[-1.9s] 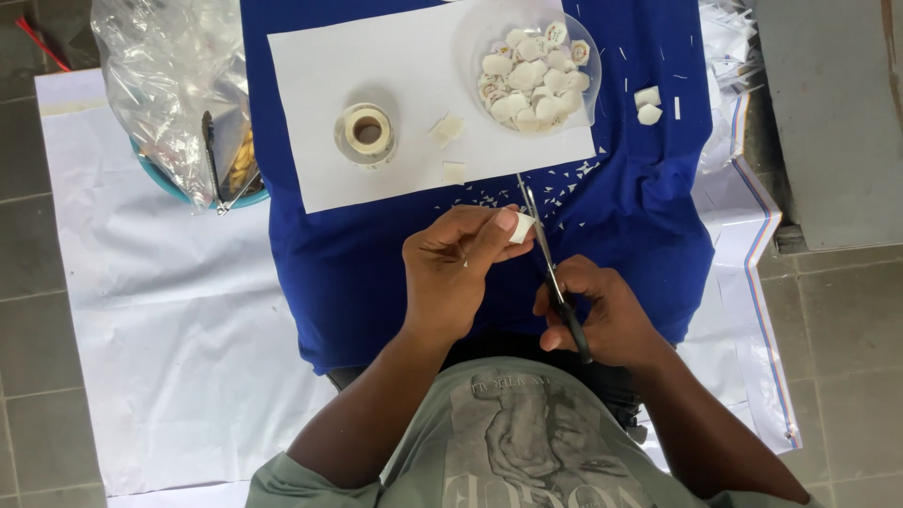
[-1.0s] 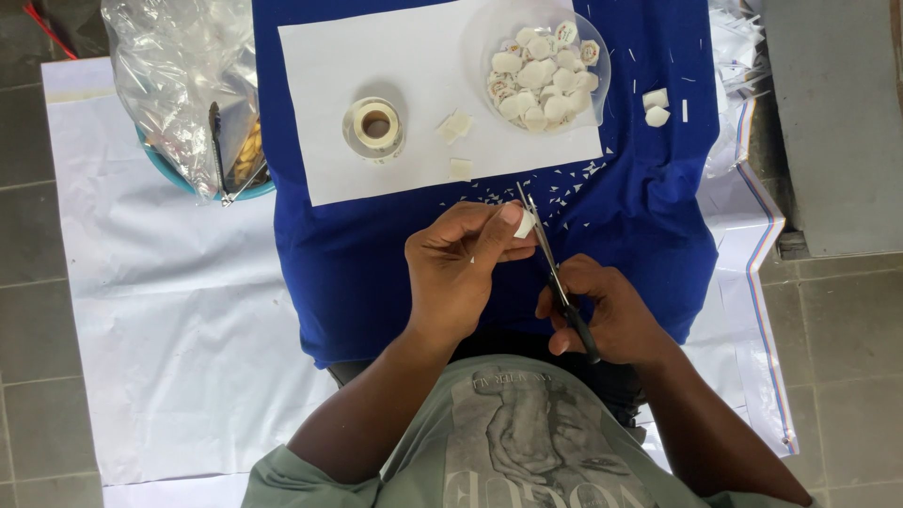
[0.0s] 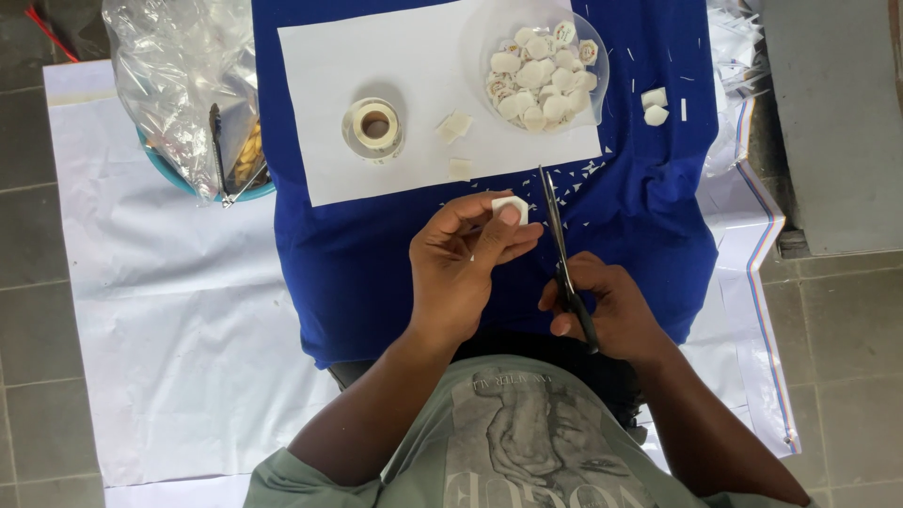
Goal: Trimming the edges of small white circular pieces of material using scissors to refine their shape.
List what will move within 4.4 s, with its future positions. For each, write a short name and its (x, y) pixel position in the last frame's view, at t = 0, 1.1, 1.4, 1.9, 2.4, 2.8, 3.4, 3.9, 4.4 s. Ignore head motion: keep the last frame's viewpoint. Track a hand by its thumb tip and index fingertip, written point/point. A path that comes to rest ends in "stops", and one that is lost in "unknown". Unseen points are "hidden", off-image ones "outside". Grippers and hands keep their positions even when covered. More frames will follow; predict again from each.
black-handled scissors: (563, 262) (557, 265) (559, 265) (554, 269) (555, 271) (556, 264) (548, 266) (546, 263) (586, 242)
left hand: (511, 213)/(511, 202) (522, 223)/(515, 208) (510, 218)/(506, 197) (517, 218)/(510, 205) (518, 223)/(508, 205) (511, 216)/(504, 195) (512, 215)/(496, 213) (521, 219)/(502, 219) (535, 85)/(529, 64)
right hand: (548, 334)/(548, 310) (542, 333)/(546, 320) (542, 329)/(547, 317) (540, 339)/(536, 313) (539, 344)/(542, 315) (534, 324)/(552, 314) (524, 329)/(529, 305) (522, 322)/(534, 314) (554, 284)/(562, 288)

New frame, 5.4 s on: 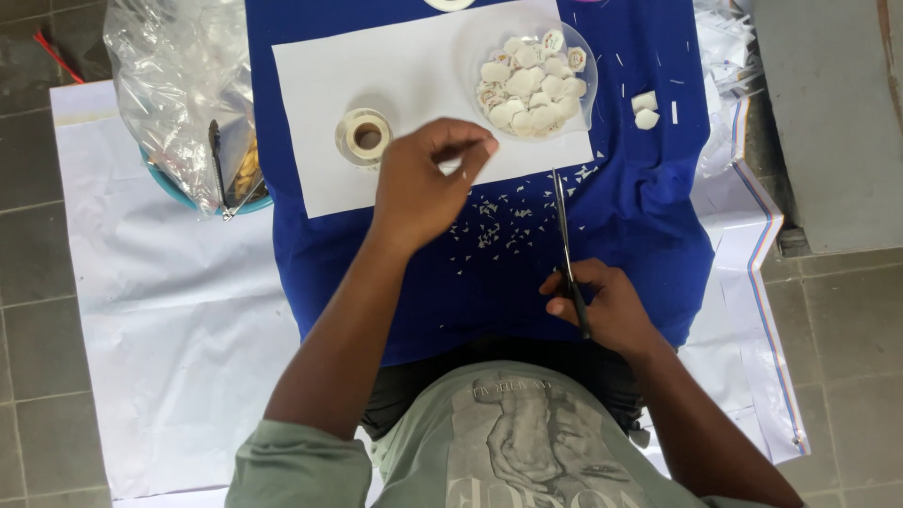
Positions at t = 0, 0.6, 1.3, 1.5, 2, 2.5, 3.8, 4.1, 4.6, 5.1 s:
black-handled scissors: (567, 255) (559, 269) (564, 264) (560, 265) (550, 267) (558, 260) (624, 231) (624, 221) (615, 214) (555, 277)
small white piece: hidden (516, 199) (512, 190) (510, 195) (506, 198) (499, 193) (547, 243) (545, 243) (547, 233) (511, 212)
left hand: (483, 147)/(489, 138) (516, 194)/(504, 174) (508, 187)/(498, 181) (505, 189)/(483, 191) (506, 192)/(485, 179) (504, 193)/(492, 176) (549, 244)/(535, 234) (544, 242)/(531, 229) (553, 245)/(545, 234) (515, 215)/(514, 213)
right hand: (543, 305)/(547, 291) (544, 334)/(547, 316) (541, 325)/(543, 303) (538, 329)/(540, 304) (526, 328)/(534, 308) (531, 320)/(539, 305) (550, 261)/(556, 265) (552, 253)/(557, 256) (556, 269)/(569, 259) (537, 339)/(547, 322)

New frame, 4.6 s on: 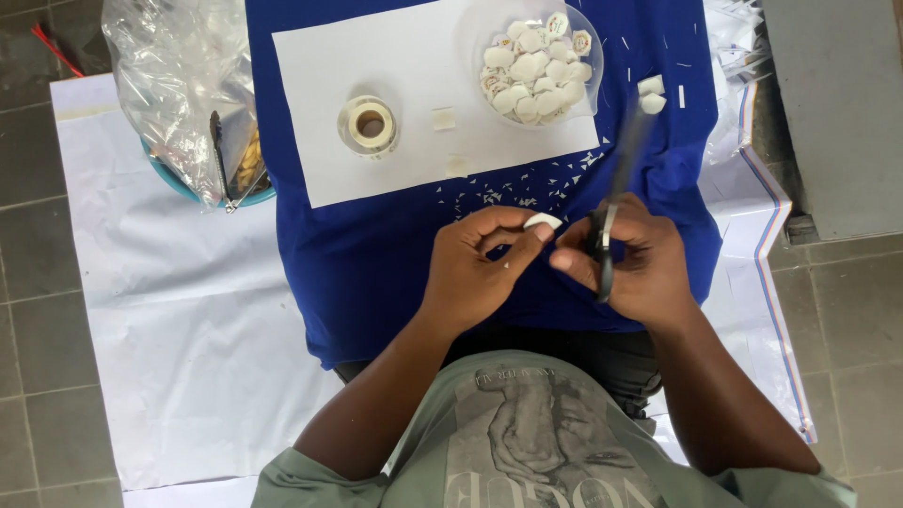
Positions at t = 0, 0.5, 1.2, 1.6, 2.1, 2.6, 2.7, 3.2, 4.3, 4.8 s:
black-handled scissors: (614, 200) (553, 265) (554, 262) (549, 264) (551, 266) (570, 239) (576, 238) (553, 255) (552, 244) (594, 199)
small white piece: (543, 222) (507, 201) (494, 196) (487, 194) (498, 204) (507, 152) (516, 108) hidden hidden hidden
small white piece: (456, 165) (456, 165) (456, 165) (456, 165) (456, 165) (456, 165) (456, 165) (456, 165) (474, 188) (525, 240)
left hand: (550, 233)/(542, 222) (511, 204)/(509, 201) (498, 199)/(498, 191) (491, 199)/(490, 192) (503, 207)/(498, 202) (502, 155)/(498, 148) (510, 115)/(510, 105) (479, 89)/(490, 51) (464, 196)/(467, 185) (500, 251)/(520, 240)
right hand: (554, 258)/(567, 247) (536, 329)/(546, 312) (537, 319)/(558, 314) (533, 322)/(547, 309) (532, 324)/(551, 310) (549, 282)/(568, 291) (553, 278)/(567, 285) (541, 289)/(562, 291) (533, 289)/(543, 295) (549, 248)/(542, 260)

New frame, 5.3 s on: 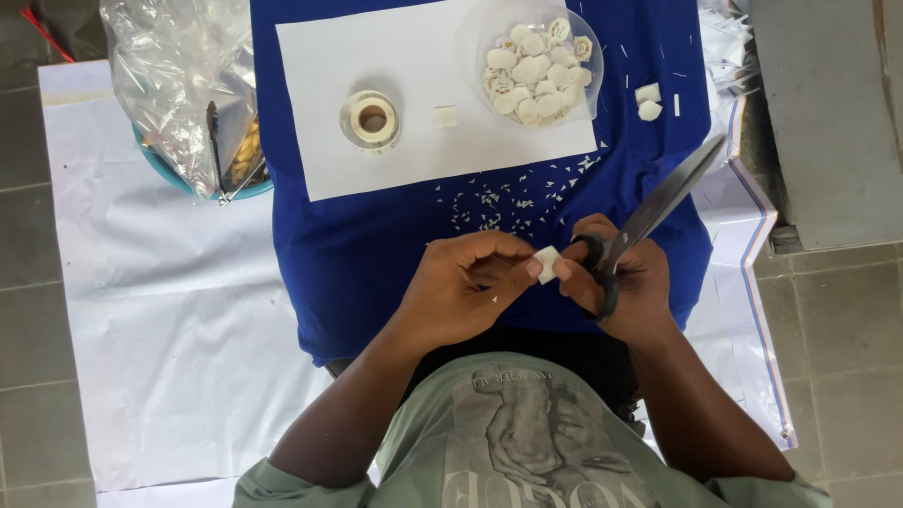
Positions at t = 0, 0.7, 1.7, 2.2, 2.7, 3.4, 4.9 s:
black-handled scissors: (625, 237) (566, 282) (565, 280) (569, 275) (564, 279) (564, 273) (562, 288)
small white piece: (546, 264) (530, 219) (522, 202) (524, 198) (537, 196) (527, 219) (524, 213)
left hand: (529, 271)/(534, 252) (517, 221)/(508, 234) (529, 211)/(514, 185) (519, 204)/(513, 205) (532, 213)/(522, 216) (532, 218)/(526, 205) (520, 230)/(509, 225)
right hand: (551, 268)/(557, 276) (543, 357)/(545, 328) (536, 341)/(549, 330) (543, 346)/(550, 322) (534, 344)/(543, 326) (533, 333)/(547, 325) (532, 356)/(539, 328)

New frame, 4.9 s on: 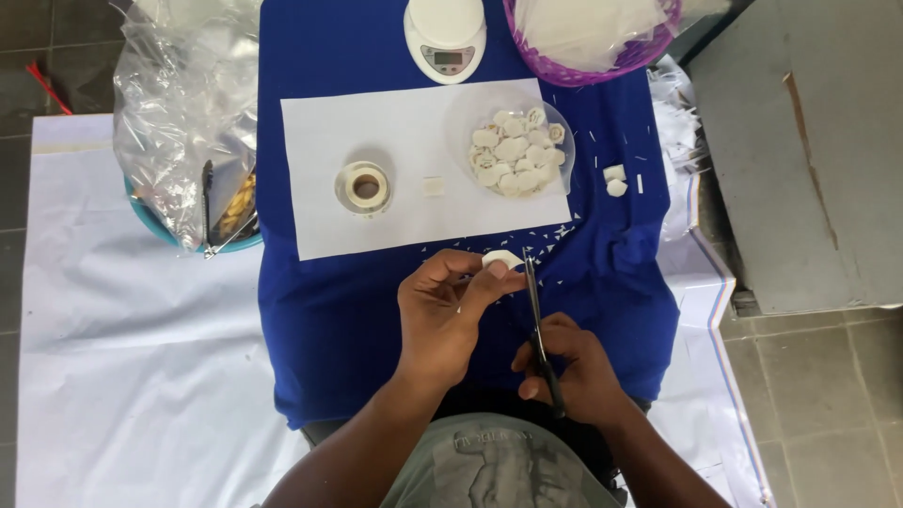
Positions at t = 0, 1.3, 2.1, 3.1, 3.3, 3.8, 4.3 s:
black-handled scissors: (539, 333) (555, 297) (535, 315) (551, 305) stops
small white piece: (501, 260) (515, 182) hidden hidden hidden hidden hidden
small white piece: (433, 186) (433, 186) (433, 186) (515, 214) (532, 233) (538, 234) (528, 228)
left hand: (498, 275)/(489, 272) (507, 190)/(498, 189) (433, 170)/(436, 164) (507, 219)/(508, 209) (528, 236)/(524, 225) (543, 235)/(536, 221) (529, 230)/(516, 220)
right hand: (514, 397)/(520, 373) (531, 333)/(543, 341) (522, 345)/(552, 355) (528, 345)/(535, 336) (533, 361)/(533, 342) (533, 368)/(537, 356) (528, 360)/(537, 353)

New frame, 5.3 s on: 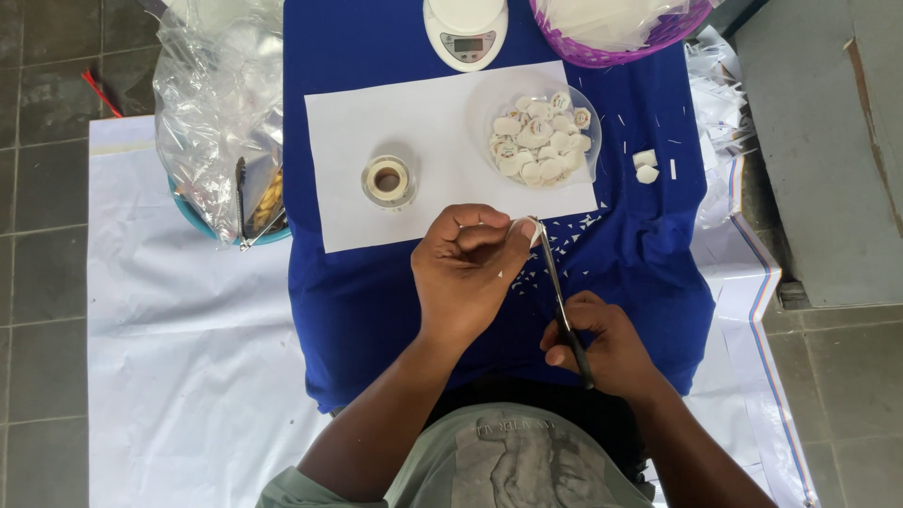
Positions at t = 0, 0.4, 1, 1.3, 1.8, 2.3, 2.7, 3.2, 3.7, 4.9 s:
black-handled scissors: (559, 301) (560, 301) (567, 295) (565, 294) (561, 298) (558, 294) (560, 291) (548, 295) (547, 297) (534, 292)
small white piece: (529, 231) (531, 231) (522, 219) (523, 214) (530, 222) (525, 220) (515, 223) (518, 222) (512, 219) hidden
left hand: (529, 228)/(504, 226) (530, 229)/(507, 227) (522, 216)/(518, 194) (523, 217)/(516, 214) (526, 224)/(517, 221) (523, 221)/(516, 212) (512, 217)/(509, 209) (510, 216)/(500, 222) (507, 215)/(495, 222) (502, 138)/(501, 125)
right hand: (540, 362)/(547, 347) (542, 361)/(547, 351) (543, 351)/(551, 346) (542, 349)/(551, 345) (538, 356)/(545, 345) (533, 344)/(547, 345) (533, 344)/(541, 335) (524, 349)/(534, 336) (522, 351)/(531, 335) (530, 326)/(558, 331)

